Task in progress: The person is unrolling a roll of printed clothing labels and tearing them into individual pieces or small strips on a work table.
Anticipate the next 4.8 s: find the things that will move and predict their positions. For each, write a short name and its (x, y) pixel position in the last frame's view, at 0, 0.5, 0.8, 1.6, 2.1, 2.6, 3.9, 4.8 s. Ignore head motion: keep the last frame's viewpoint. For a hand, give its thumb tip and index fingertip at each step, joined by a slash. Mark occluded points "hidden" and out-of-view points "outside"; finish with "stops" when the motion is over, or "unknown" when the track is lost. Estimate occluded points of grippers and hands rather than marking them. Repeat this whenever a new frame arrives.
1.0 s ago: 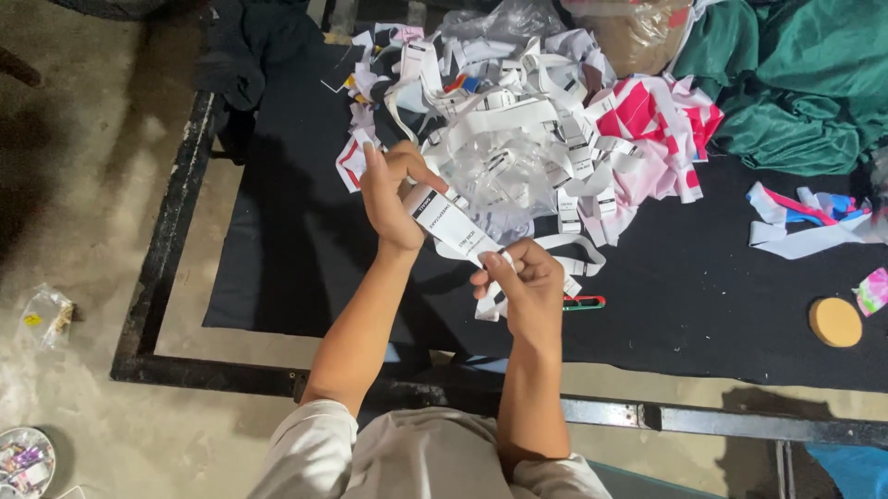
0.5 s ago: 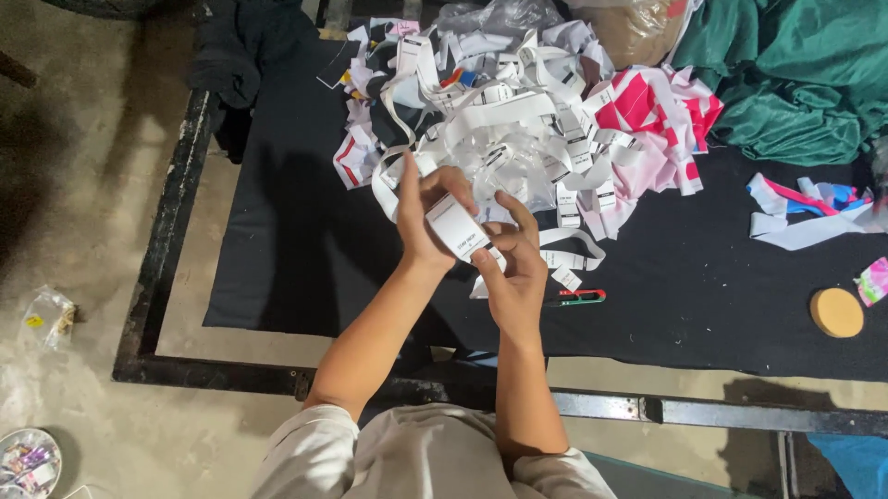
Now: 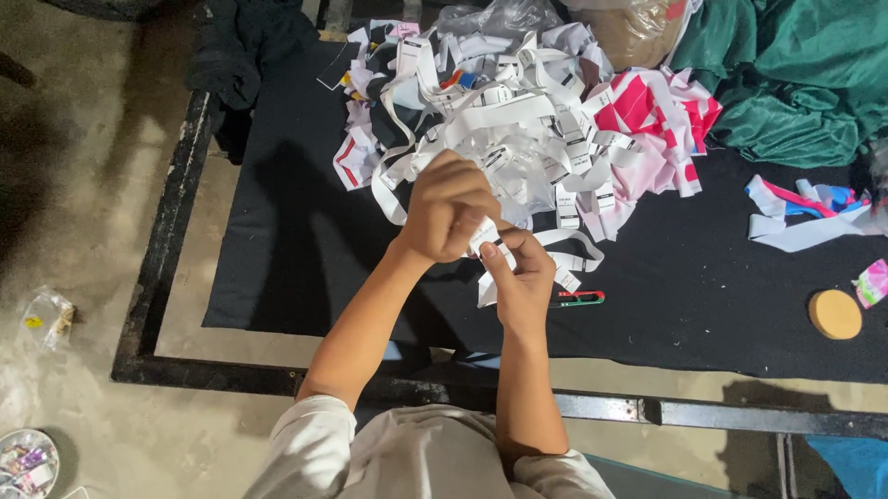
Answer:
roll of white printed label ribbon: (477, 233) (454, 222) (481, 229) (474, 227) (451, 223) (468, 246) (457, 244) (460, 251)
left hand: (491, 209)/(491, 218) (396, 154)/(454, 194) (466, 191)/(492, 210) (460, 183)/(486, 211) (385, 146)/(442, 200) (471, 219)/(482, 235) (426, 212)/(470, 233) (419, 184)/(462, 236)
right hand: (487, 244)/(489, 257) (479, 235)/(483, 251) (492, 238)/(497, 251) (479, 238)/(485, 254) (467, 246)/(478, 252) (470, 252)/(480, 259) (470, 257)/(477, 264) (466, 261)/(478, 266)

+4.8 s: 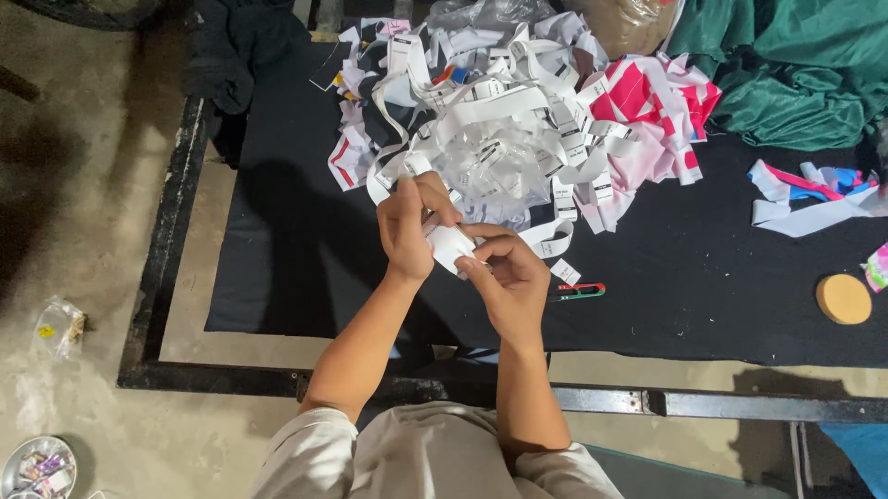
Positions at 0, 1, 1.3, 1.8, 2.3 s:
left hand: (404, 179)/(451, 230) (491, 232)/(477, 235) (465, 180)/(457, 224) (488, 235)/(466, 233) (434, 170)/(458, 224)
right hand: (457, 256)/(469, 260) (471, 249)/(482, 257) (475, 257)/(493, 236) (471, 255)/(478, 238) (469, 261)/(482, 236)

